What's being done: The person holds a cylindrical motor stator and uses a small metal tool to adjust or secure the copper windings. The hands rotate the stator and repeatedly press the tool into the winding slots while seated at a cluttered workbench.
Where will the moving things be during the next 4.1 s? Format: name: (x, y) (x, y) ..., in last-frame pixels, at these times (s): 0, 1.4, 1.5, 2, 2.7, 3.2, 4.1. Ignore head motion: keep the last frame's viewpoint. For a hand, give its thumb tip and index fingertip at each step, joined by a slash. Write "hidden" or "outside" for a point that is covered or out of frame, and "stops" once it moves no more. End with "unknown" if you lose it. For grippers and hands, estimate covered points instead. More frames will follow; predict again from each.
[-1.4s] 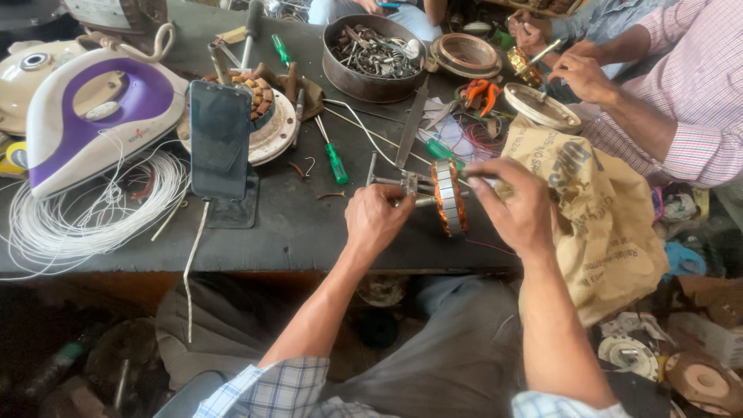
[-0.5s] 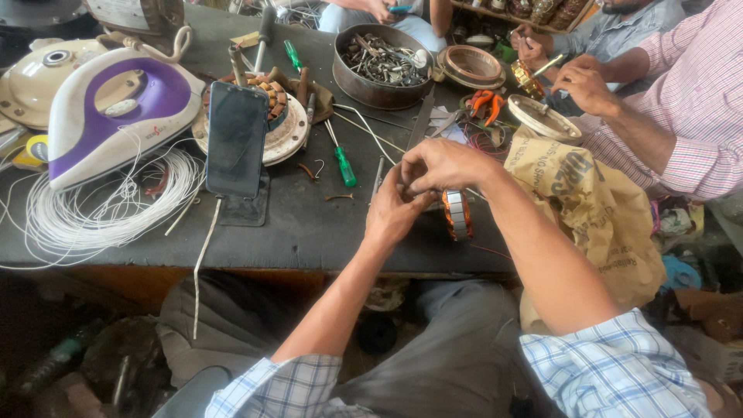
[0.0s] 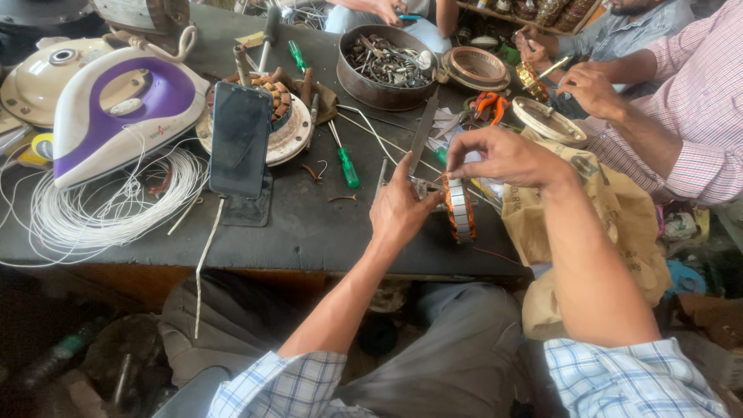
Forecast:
small thin metal tool: (455, 173) (498, 187) (496, 191) (489, 201) hidden hidden (489, 175)
left hand: (443, 199)/(407, 151) (420, 185)/(436, 197) (417, 178)/(438, 193) (365, 168)/(392, 193) (348, 153)/(373, 172) (425, 192)/(403, 168) (446, 199)/(418, 157)
right hand: (456, 176)/(450, 170) (482, 189)/(486, 178) (483, 195)/(485, 184) (476, 209)/(481, 195) (431, 202)/(427, 194) (423, 189)/(416, 179) (477, 181)/(480, 172)

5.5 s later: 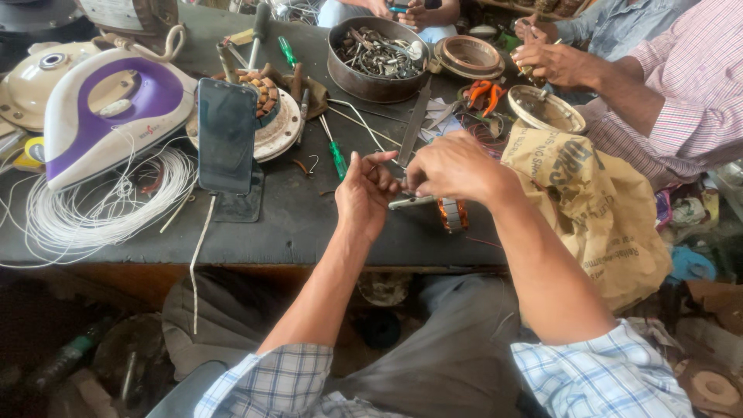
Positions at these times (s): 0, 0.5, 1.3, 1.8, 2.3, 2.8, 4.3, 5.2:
copper-wound motor stator on shaft: (450, 204) (450, 200) (451, 196) (452, 199) (451, 198) (455, 197) (461, 187) (451, 201)
small thin metal tool: hidden hidden (476, 171) (462, 173) (470, 171) (482, 189) (488, 186) (494, 180)
left hand: (352, 151)/(393, 154) (373, 177)/(410, 169) (386, 189)/(409, 169) (402, 202)/(410, 168) (410, 201)/(407, 162) (446, 213)/(419, 166) (461, 200)/(435, 145) (400, 183)/(382, 156)
right hand: (421, 193)/(417, 188) (419, 174)/(416, 163) (460, 180)/(458, 166) (449, 177)/(447, 167) (456, 176)/(452, 164) (473, 188)/(471, 178) (481, 190)/(474, 176) (486, 184)/(478, 172)

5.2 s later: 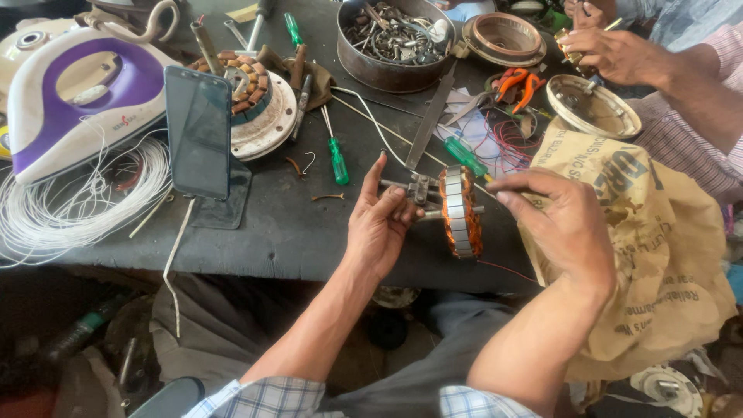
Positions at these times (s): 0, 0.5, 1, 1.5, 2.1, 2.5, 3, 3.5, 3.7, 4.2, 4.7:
copper-wound motor stator on shaft: (460, 211) (471, 231) (470, 215) (465, 207) (464, 205) (459, 213) (466, 210) (469, 222) (469, 220) (468, 213) (468, 214)
small thin metal tool: (511, 195) (489, 185) (469, 176) (450, 168) (494, 174) (496, 207) (491, 193) (492, 190) (493, 189) (494, 187) (503, 215)
left hand: (401, 189)/(384, 154) (385, 177)/(369, 146) (425, 197)/(393, 151) (444, 199)/(417, 158) (443, 201)/(422, 159) (373, 169)/(413, 168) (373, 164)/(413, 172) (377, 182)/(399, 164) (439, 207)/(426, 169) (451, 209)/(433, 168) (434, 195)/(431, 158)
right hand: (501, 199)/(493, 185) (438, 220)/(435, 212) (426, 193)/(422, 180) (436, 171)/(436, 160) (474, 185)/(478, 176) (485, 217)/(482, 202) (471, 194)/(469, 181) (420, 206)/(416, 196) (425, 194)/(420, 183) (485, 178)/(487, 172) (499, 218)/(496, 209)

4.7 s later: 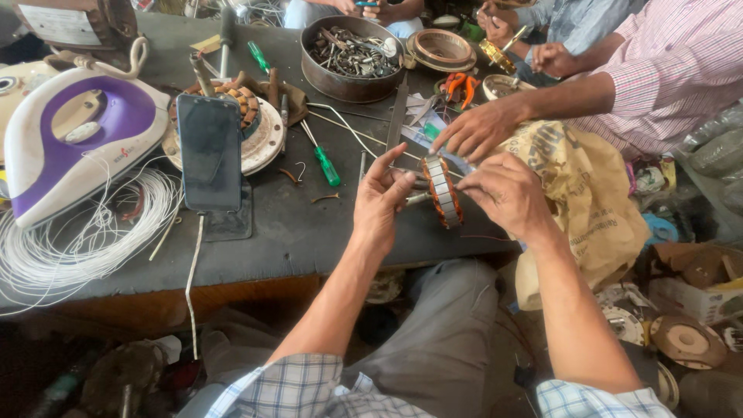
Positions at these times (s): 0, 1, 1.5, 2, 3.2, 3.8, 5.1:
small thin metal tool: (470, 188) (434, 182) hidden hidden (463, 192) (470, 182) (449, 161)
left hand: (414, 179)/(404, 150) (392, 177)/(380, 142) (387, 182)/(373, 162) (425, 187)/(400, 157) (370, 173)/(403, 166) (345, 167)/(383, 166) (427, 198)/(405, 168)
right hand: (467, 191)/(464, 183) (428, 197)/(428, 186) (404, 192)/(402, 179) (405, 173)/(401, 165) (460, 191)/(458, 185) (461, 179)/(457, 172) (436, 170)/(436, 162)

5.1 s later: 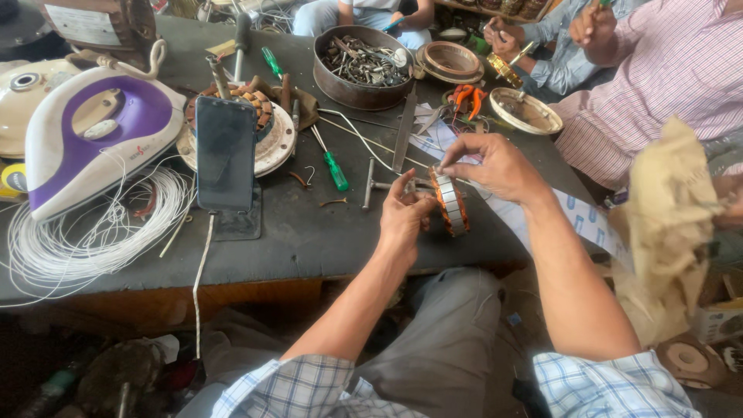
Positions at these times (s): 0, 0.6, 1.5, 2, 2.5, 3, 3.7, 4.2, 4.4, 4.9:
small thin metal tool: (457, 166) (468, 171) (482, 192) (482, 193) (481, 195) hidden hidden (476, 170) (487, 181) (483, 198)
left hand: (434, 202)/(413, 172) (437, 191)/(414, 163) (400, 179)/(408, 159) (384, 168)/(411, 168) (371, 171)/(401, 170) (351, 165)/(378, 163) (433, 195)/(413, 169) (435, 194)/(409, 164) (437, 196)/(412, 165) (380, 169)/(415, 163)
right hand: (445, 174)/(445, 167) (451, 179)/(454, 168) (468, 194)/(470, 187) (468, 198)/(467, 188) (468, 201)/(468, 191) (422, 204)/(419, 196) (412, 182)/(406, 171) (465, 175)/(466, 167) (474, 189)/(471, 177) (474, 204)/(470, 195)

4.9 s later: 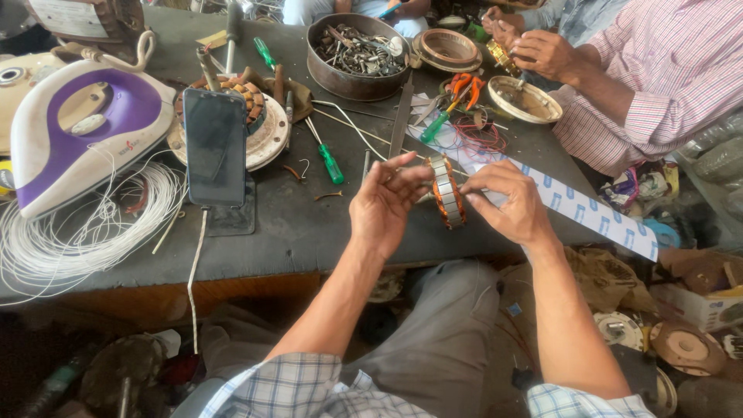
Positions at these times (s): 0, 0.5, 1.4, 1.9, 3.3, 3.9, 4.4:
small thin metal tool: (481, 192) (478, 192) hidden hidden (476, 188) (445, 175) (419, 165)
left hand: (375, 163)/(410, 157) (356, 165)/(397, 173) (331, 155)/(369, 154) (432, 185)/(409, 159) (369, 157)/(410, 169) (351, 148)/(394, 155) (432, 187)/(406, 158)
right hand: (471, 197)/(467, 189) (468, 198)/(467, 187) (418, 191)/(414, 191) (415, 171)/(407, 162) (465, 192)/(464, 183) (419, 194)/(411, 186) (417, 168)/(413, 158)

